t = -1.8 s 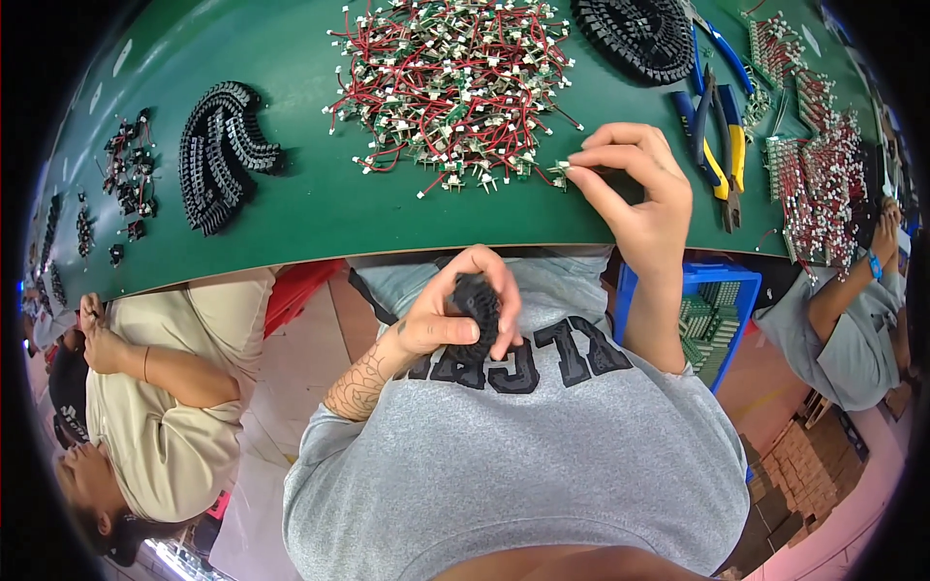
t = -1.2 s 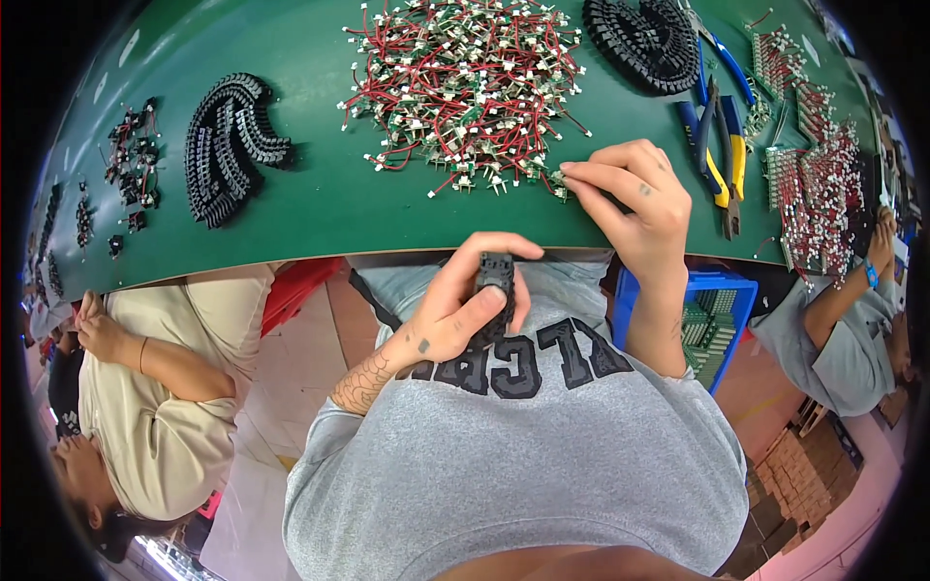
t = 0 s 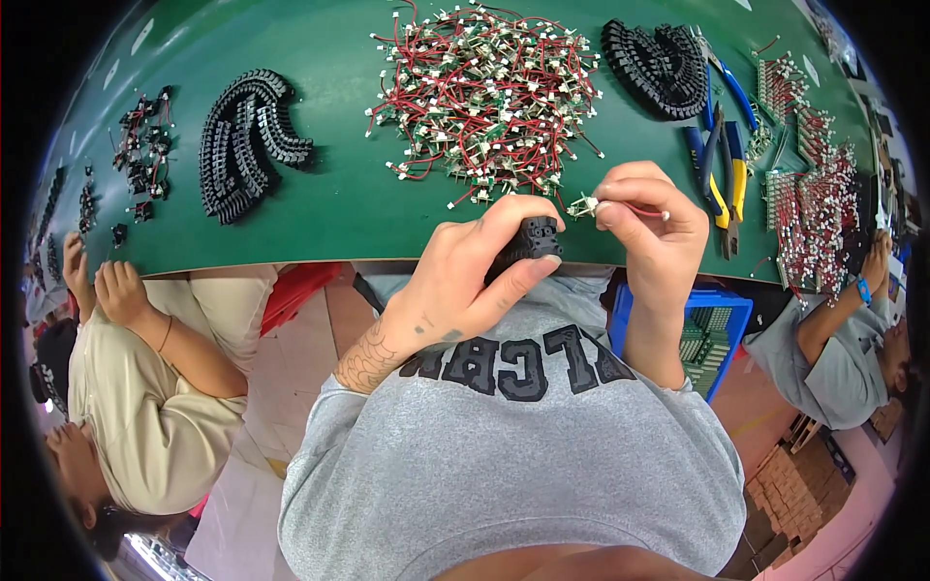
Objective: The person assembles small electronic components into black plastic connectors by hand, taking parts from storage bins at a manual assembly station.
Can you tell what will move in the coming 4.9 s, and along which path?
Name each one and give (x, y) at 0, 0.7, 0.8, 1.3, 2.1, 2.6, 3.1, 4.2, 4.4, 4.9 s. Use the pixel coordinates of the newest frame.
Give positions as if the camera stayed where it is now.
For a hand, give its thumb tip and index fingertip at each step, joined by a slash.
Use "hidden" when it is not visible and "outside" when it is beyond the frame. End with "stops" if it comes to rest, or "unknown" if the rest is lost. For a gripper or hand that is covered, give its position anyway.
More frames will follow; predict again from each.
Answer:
strip of black plastic connectors: (529, 244) (535, 241) (535, 241) (538, 244) (544, 231) (351, 287) (407, 286) (365, 251) (358, 246) (359, 232)
small component with red wire: (587, 208) (574, 218) (569, 220) (565, 230) (555, 218) (177, 108) hidden hidden hidden hidden
small component with red wire: hidden hidden hidden hidden hidden hidden hidden (423, 41) (427, 31) outside
left hand: (546, 271)/(552, 225) (548, 262)/(550, 213) (547, 262)/(549, 217) (557, 264)/(548, 230) (549, 260)/(541, 223) (326, 258)/(355, 217) (369, 250)/(402, 181) (336, 230)/(368, 184) (330, 228)/(362, 182) (333, 216)/(360, 171)
right hand: (594, 209)/(599, 186) (574, 228)/(586, 212) (573, 227)/(591, 211) (577, 242)/(586, 226) (569, 242)/(565, 235) (179, 113)/(186, 104) outside (445, 27)/(445, 28) (451, 29)/(451, 31) outside

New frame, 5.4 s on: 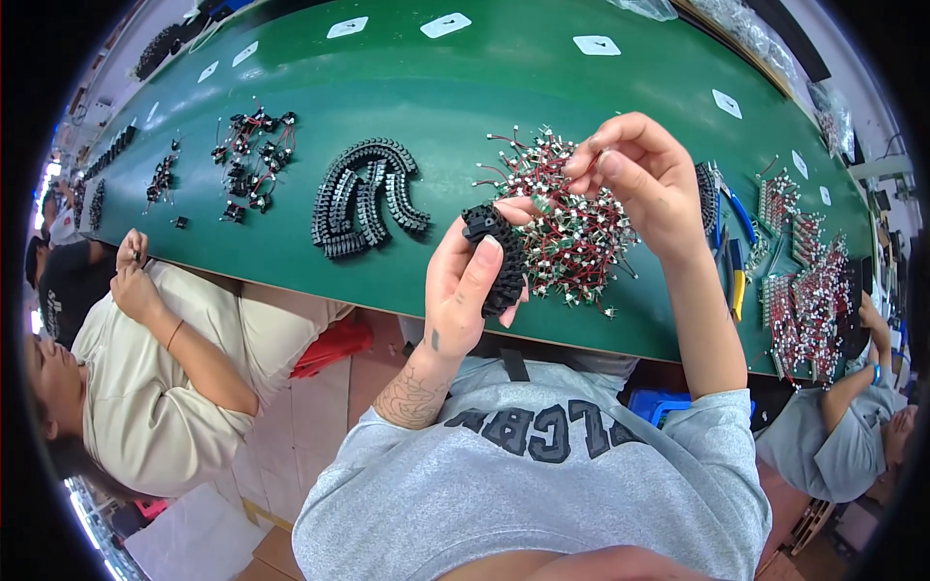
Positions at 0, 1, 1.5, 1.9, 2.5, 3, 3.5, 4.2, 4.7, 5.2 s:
strip of black plastic connectors: (500, 259) (521, 250) (528, 261) (528, 265) (511, 274) (504, 275) (431, 259) (425, 255) stops
small component with red wire: (559, 182) (554, 221) (546, 241) (543, 247) (518, 257) (512, 259) (400, 190) hidden hidden hidden
left hand: (493, 238)/(515, 216) (533, 267)/(530, 223) (541, 278)/(538, 238) (539, 282)/(532, 240) (520, 282)/(509, 240) (512, 281)/(501, 243) (444, 254)/(444, 224) (427, 251)/(430, 218) stops
right hand: (603, 164)/(592, 140) (568, 231)/(566, 217) (561, 245)/(590, 229) (558, 251)/(591, 236) (548, 252)/(564, 245) (530, 257)/(531, 257) (406, 185)/(421, 166) (538, 148)/(528, 141) (526, 170)/(516, 166) (511, 149)/(497, 142)

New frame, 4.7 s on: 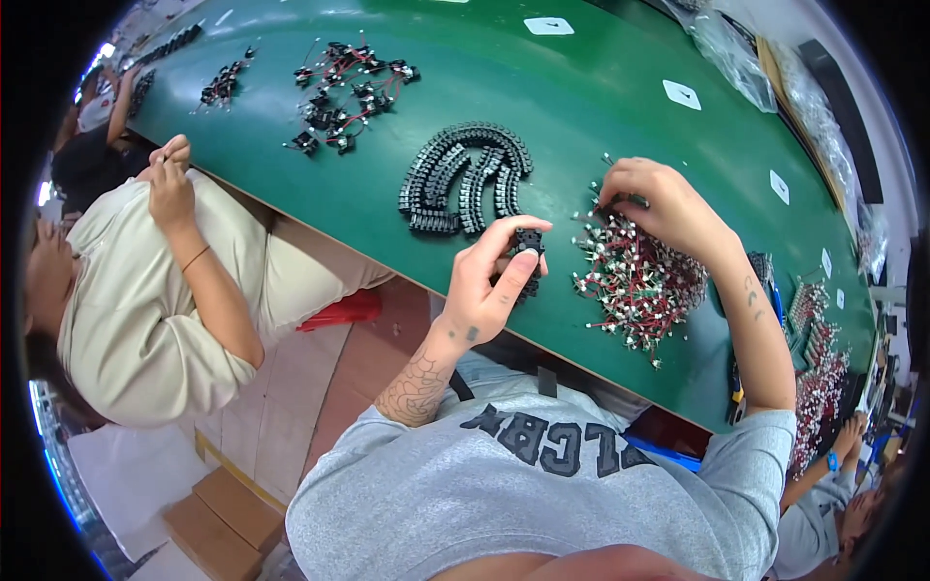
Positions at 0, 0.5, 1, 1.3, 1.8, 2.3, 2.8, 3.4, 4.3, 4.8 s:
small component with red wire: hidden (600, 170) (576, 164) (559, 150) (551, 212) (550, 234) (554, 244) hidden hidden hidden
small component with red wire: hidden hidden hidden hidden hidden hidden hidden hidden (573, 217) (554, 235)
left hand: (531, 255)/(542, 225) (528, 252)/(537, 223) (528, 250)/(539, 220) (528, 247)/(539, 218) (533, 257)/(537, 225) (540, 265)/(542, 233) (546, 262)/(544, 236) (544, 261)/(546, 231) (543, 268)/(541, 236) (547, 274)/(542, 238)
right hand: (623, 208)/(615, 201) (618, 184)/(607, 173) (605, 168)/(586, 155) (586, 152)/(571, 142) (566, 219)/(558, 210) (572, 234)/(568, 230) (569, 232)/(569, 230) (473, 77)/(473, 72) (584, 216)/(581, 215) (568, 240)/(567, 237)

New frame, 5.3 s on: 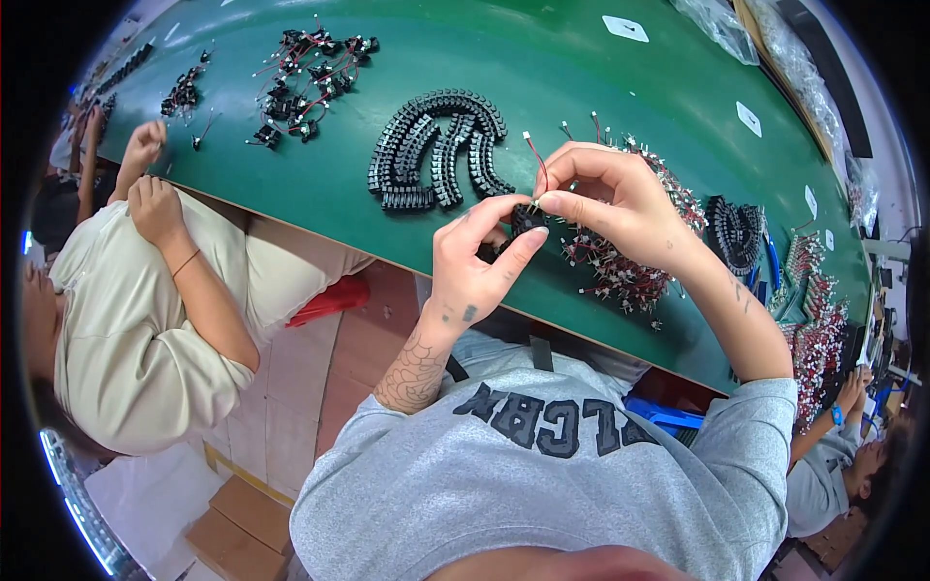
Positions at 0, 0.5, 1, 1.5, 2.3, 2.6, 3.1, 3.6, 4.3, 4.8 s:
small component with red wire: (538, 200) (535, 197) (537, 203) (538, 189) (355, 70) stops
small component with red wire: hidden hidden hidden hidden hidden (586, 158) (560, 179) (558, 185) (543, 193) (542, 203)
left hand: (535, 241)/(526, 204) (533, 240)/(524, 203) (541, 247)/(530, 212) (535, 233)/(526, 202) (531, 237)/(527, 206) (536, 235)/(530, 202) (515, 230)/(515, 201) (528, 226)/(526, 197) (529, 228)/(526, 200) (534, 234)/(531, 205)
right hand: (551, 204)/(549, 201) (550, 201)/(549, 202) (556, 215)/(557, 216) (539, 182)/(543, 187) (610, 133)/(623, 130) (601, 159)/(604, 151) (575, 186)/(562, 172) (568, 199)/(547, 184) (556, 196)/(546, 184) (556, 208)/(554, 204)

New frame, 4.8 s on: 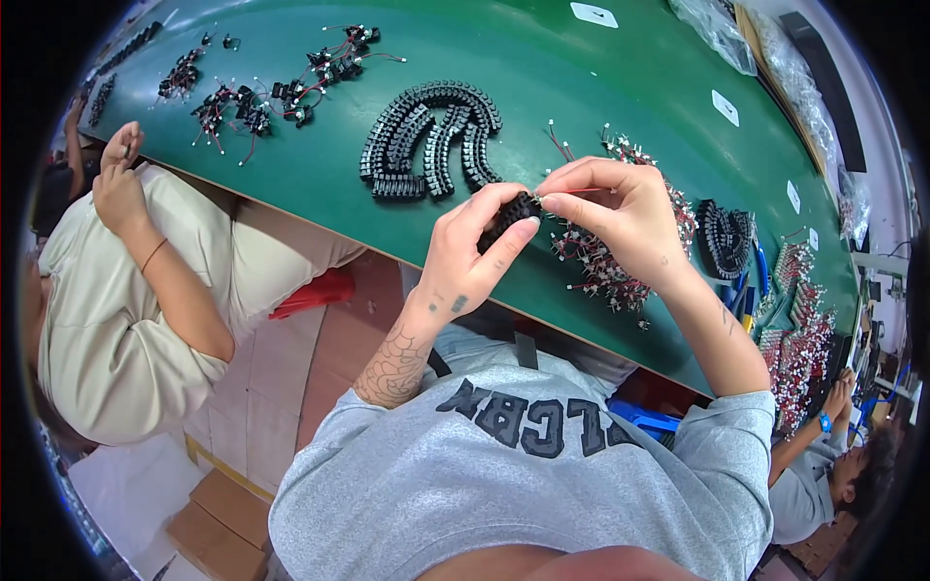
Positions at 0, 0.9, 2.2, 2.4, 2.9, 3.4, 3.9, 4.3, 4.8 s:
strip of black plastic connectors: (513, 214) (497, 208) (510, 218) (507, 214) (504, 216) (501, 211) (489, 210) (491, 209) (500, 205)
small component with red wire: (536, 199) (453, 42) (383, 47) (383, 47) (383, 47) (383, 47) (383, 47) hidden hidden
small component with red wire: hidden hidden (566, 180) (537, 201) (533, 201) (527, 197) (413, 44) (388, 44) (388, 44)
small component with red wire: hidden hidden (541, 141) (541, 141) (541, 141) (541, 141) (541, 141) (543, 137) (532, 181)
left hand: (527, 230)/(525, 201) (514, 217)/(514, 197) (527, 230)/(526, 197) (526, 228)/(523, 192) (523, 230)/(521, 196) (518, 225)/(514, 194) (508, 214)/(503, 174) (505, 215)/(506, 177) (512, 220)/(514, 182)
right hand: (551, 204)/(549, 200) (474, 43)/(461, 43) (576, 189)/(570, 178) (555, 207)/(549, 199) (551, 207)/(546, 203) (537, 200)/(534, 199) (495, 71)/(484, 66) (565, 144)/(547, 139) (544, 190)/(542, 184)

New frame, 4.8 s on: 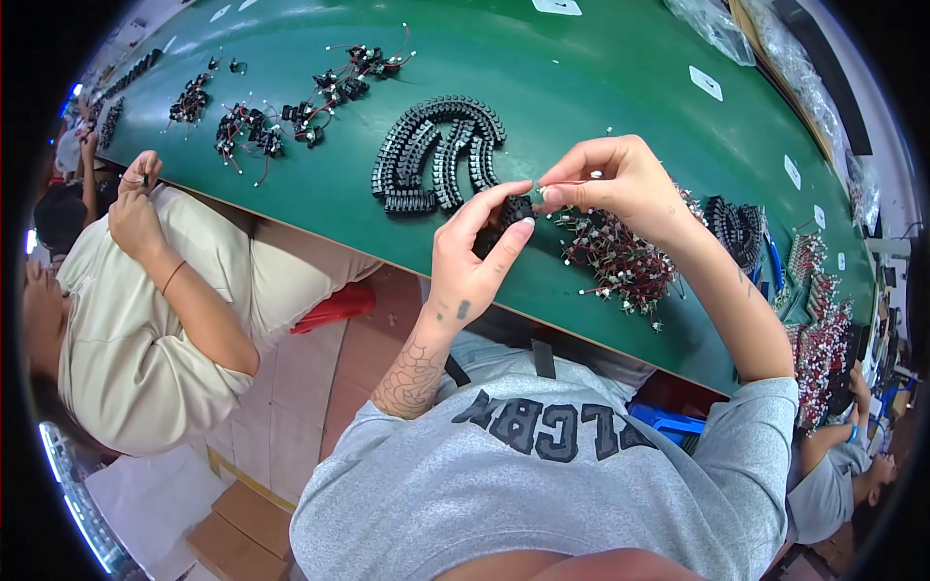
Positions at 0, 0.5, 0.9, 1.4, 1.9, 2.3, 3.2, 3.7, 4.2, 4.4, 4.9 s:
strip of black plastic connectors: (510, 215) (511, 218) (510, 220) (513, 222) (497, 214) (496, 219) (503, 214) (506, 220) (504, 217) (497, 215) (488, 214)
small component with red wire: (539, 190) (534, 199) (531, 203) (533, 206) (456, 73) hidden hidden hidden hidden hidden hidden
small component with red wire: hidden hidden hidden hidden hidden hidden (555, 140) (531, 197) (530, 199) (518, 196) (392, 65)
left hand: (523, 229)/(522, 192) (527, 230)/(522, 198) (526, 234)/(523, 200) (530, 231)/(527, 195) (514, 217)/(499, 165) (504, 222)/(501, 176) (519, 228)/(516, 193) (526, 232)/(521, 192) (522, 230)/(518, 189) (518, 229)/(515, 189) (507, 217)/(499, 178)
right hand: (551, 198)/(549, 192) (547, 202)/(546, 198) (547, 205)/(551, 206) (548, 204)/(549, 203) (467, 75)/(462, 82) (565, 129)/(553, 115) (569, 147)/(552, 133) (559, 210)/(540, 199) (546, 198)/(552, 187) (537, 203)/(553, 188) (409, 76)/(407, 44)

